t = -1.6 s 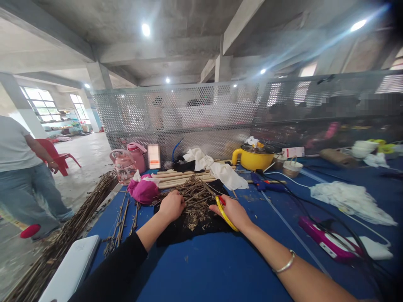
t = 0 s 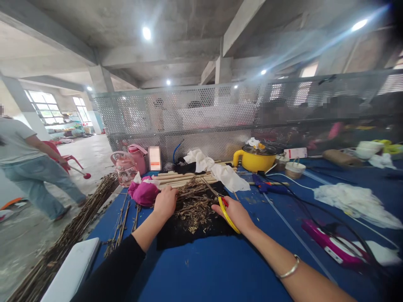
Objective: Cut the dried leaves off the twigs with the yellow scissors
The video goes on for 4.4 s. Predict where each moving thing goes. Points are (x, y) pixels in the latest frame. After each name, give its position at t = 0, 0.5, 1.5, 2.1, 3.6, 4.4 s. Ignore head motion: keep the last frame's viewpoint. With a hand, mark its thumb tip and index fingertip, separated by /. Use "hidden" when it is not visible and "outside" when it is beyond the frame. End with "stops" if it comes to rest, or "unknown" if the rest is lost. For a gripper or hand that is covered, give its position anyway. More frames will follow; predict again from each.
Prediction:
yellow-handled scissors: (222, 206) (234, 195) hidden (222, 189) (214, 201) (215, 200)
left hand: (177, 198)/(179, 193) (197, 197)/(197, 197) (178, 206)/(183, 203) (187, 209)/(189, 199) (199, 211)/(200, 220) (196, 211)/(197, 222)
right hand: (214, 205)/(223, 207) (226, 190)/(227, 198) unknown

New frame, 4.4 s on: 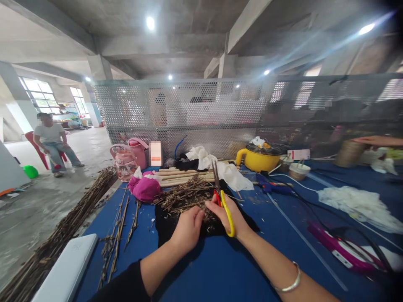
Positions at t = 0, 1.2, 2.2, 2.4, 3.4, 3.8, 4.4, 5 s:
yellow-handled scissors: (222, 200) (226, 217) (224, 211) (217, 210) (219, 210) (218, 220) (218, 219) (226, 202)
left hand: (202, 210)/(202, 221) (193, 202)/(196, 208) (197, 205)/(201, 212) (204, 214)/(208, 221) (200, 206)/(201, 213) (193, 199)/(192, 203) (194, 203)/(196, 212) (187, 204)/(189, 198)
right hand: (207, 203)/(215, 205) (210, 220)/(223, 221) (211, 214)/(225, 216) (203, 209)/(213, 211) (205, 211)/(214, 211) (204, 223)/(215, 219) (206, 224)/(221, 227) (214, 203)/(228, 208)

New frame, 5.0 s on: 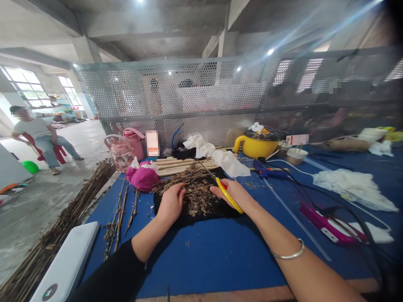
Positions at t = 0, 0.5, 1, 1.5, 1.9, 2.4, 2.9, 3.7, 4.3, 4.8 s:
yellow-handled scissors: (222, 188) (221, 186) (230, 178) (223, 181) (214, 197) (214, 198) (214, 200) stops
twig with dried leaves: hidden (191, 194) (206, 196) (205, 207) (197, 191) (200, 196) (198, 196) (198, 200) (196, 198) (197, 201)
left hand: (184, 191)/(186, 186) (180, 192)/(182, 194) (199, 203)/(201, 204) (209, 209)/(207, 216) (202, 197)/(201, 202) (206, 202)/(203, 207) (204, 200)/(202, 206) (202, 202)/(200, 208) (196, 196)/(195, 202) (198, 202)/(198, 206)
right hand: (210, 189)/(224, 193) (211, 185)/(223, 191) (214, 179)/(222, 182) (209, 183)/(216, 187) (203, 199)/(212, 198) (202, 199)/(214, 200) (202, 203)/(212, 200) (201, 202)/(212, 205) (202, 203)/(212, 200) (201, 205)/(213, 203)

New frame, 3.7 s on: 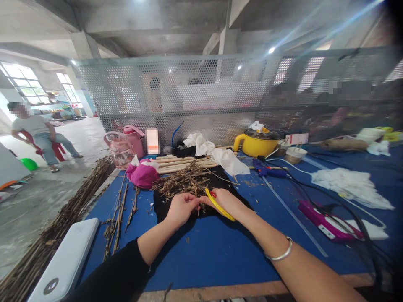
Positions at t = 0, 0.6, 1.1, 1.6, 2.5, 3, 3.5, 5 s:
yellow-handled scissors: (212, 199) (212, 196) (212, 199) (212, 200) (207, 201) (209, 201) (205, 201) (203, 199)
left hand: (201, 199)/(199, 205) (196, 194)/(195, 199) (198, 199)/(197, 203) (198, 199)/(196, 204) (198, 194)/(196, 199) (197, 194)/(194, 199) (196, 193)/(193, 198) (196, 192)/(197, 195)
right hand: (200, 200)/(211, 202) (202, 200)/(211, 197) (200, 202)/(212, 201) (202, 202)/(215, 204) (197, 204)/(209, 199) (198, 203)/(210, 204) (196, 207)/(208, 200) (193, 206)/(206, 198)

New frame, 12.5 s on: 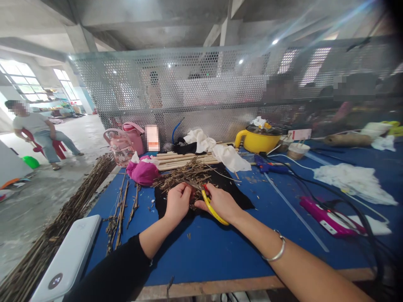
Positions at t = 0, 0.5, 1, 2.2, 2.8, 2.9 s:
yellow-handled scissors: (206, 198) (211, 191) (222, 180) (220, 181) (216, 189) (220, 184)
left hand: (191, 186)/(193, 193) (190, 188)/(191, 191) (182, 192)/(183, 191) (179, 196)/(186, 194) (192, 187)/(191, 188) (192, 189)/(192, 189)
right hand: (195, 204)/(205, 194) (201, 197)/(213, 195) (213, 177)/(222, 187) (210, 180)/(220, 188) (204, 187)/(213, 187) (208, 182)/(215, 183)

